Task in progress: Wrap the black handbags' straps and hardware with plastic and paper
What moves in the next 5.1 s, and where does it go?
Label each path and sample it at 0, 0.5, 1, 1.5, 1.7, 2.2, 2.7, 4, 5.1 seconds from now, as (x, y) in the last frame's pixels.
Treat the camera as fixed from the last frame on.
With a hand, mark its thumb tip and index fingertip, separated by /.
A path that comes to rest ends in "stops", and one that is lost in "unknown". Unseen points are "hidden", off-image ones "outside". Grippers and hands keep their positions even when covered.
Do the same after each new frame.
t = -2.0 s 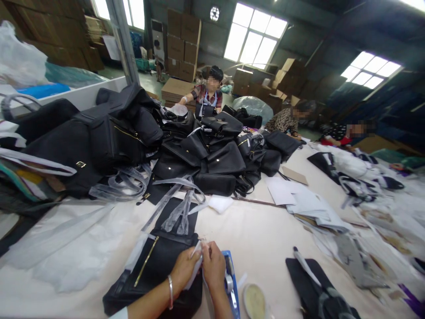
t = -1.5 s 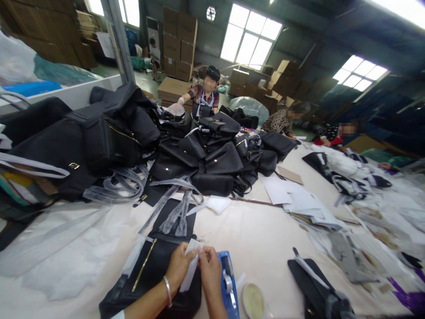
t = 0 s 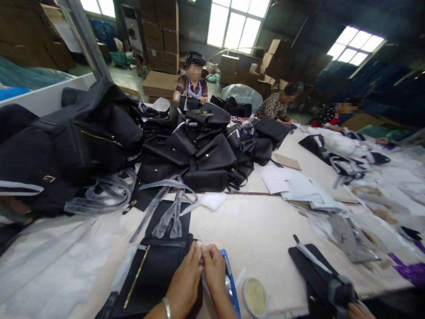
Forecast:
white paper strip: (201, 257) (191, 276) (189, 281) (189, 283) (189, 285) (189, 282) (191, 280) (186, 267) (186, 273)
blue tape dispenser: (229, 284) (221, 288) (225, 289) stops
left hand: (199, 266)/(201, 247) (199, 262)/(199, 264) (198, 269)/(198, 272) (199, 271)/(198, 271) (199, 271)/(198, 274) (199, 268)/(198, 271) (202, 267)/(201, 273) (191, 248)/(201, 242) (188, 266)/(197, 272)
right hand: (205, 247)/(203, 257) (222, 265)/(219, 273) outside outside outside outside outside (199, 250)/(197, 247) (200, 267)/(199, 260)

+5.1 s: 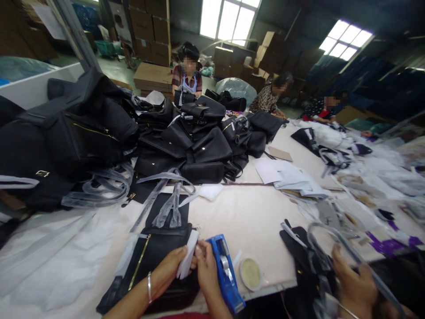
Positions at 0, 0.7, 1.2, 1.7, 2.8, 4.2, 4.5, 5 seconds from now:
white paper strip: (188, 253) (188, 252) (192, 250) (196, 247) (203, 247) (197, 256) stops
left hand: (189, 246)/(197, 252) (190, 251)/(199, 256) (198, 251)/(200, 258) (198, 249)/(203, 253) (208, 256)/(204, 252) (203, 261)/(201, 263) stops
right hand: (200, 247)/(199, 242) (191, 264)/(191, 253) (191, 265)/(194, 252) (194, 259)/(192, 256) (204, 245)/(205, 251) (247, 303)/(247, 313) (250, 316)/outside (247, 313)/(247, 318)

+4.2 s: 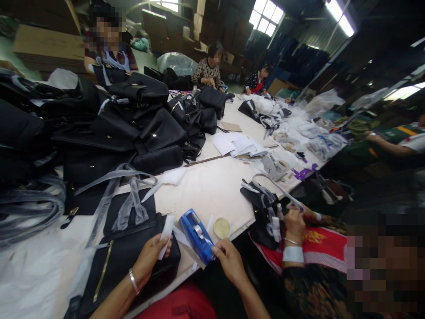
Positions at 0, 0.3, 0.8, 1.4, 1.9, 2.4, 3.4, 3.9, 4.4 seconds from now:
black handbag with wrapped straps: (126, 261) (126, 261) (126, 261) (126, 261) (126, 261) (126, 261) (126, 261) (130, 236) (128, 237)
white paper strip: (166, 236) (166, 236) (167, 236) (166, 234) (164, 234) (162, 234) (151, 238) hidden hidden
piece of clear tape: hidden (217, 256) (217, 255) (216, 255) (179, 242) hidden hidden hidden hidden
left hand: (172, 236)/(172, 239) (172, 237)/(173, 240) (173, 237)/(173, 240) (170, 234)/(172, 239) (170, 232)/(170, 240) (164, 229)/(165, 234) (152, 225)/(157, 233) unknown
right hand: (217, 248)/(218, 255) (221, 256)/(222, 262) (219, 255)/(221, 258) (218, 254)/(220, 260) (182, 241)/(179, 246) (171, 228)/(168, 228) (162, 228)/(160, 216) (126, 191)/(134, 193) (132, 199)/(131, 202)

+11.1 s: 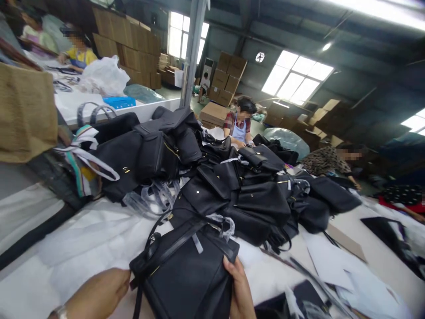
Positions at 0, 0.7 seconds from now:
black handbag with bare straps: (189, 276) outside
right hand: (228, 258)/(225, 243) outside/(204, 316)

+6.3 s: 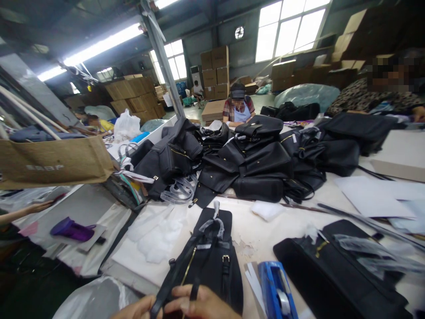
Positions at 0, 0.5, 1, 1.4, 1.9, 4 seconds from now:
black handbag with bare straps: (206, 270) (206, 257) (193, 274) (187, 265) (199, 279) (192, 231)
right hand: (186, 310)/(175, 298) (195, 265)/(188, 256) (226, 225)/(221, 222) (214, 277)/(221, 259) (225, 302)/(228, 281) (174, 232)/(181, 232)

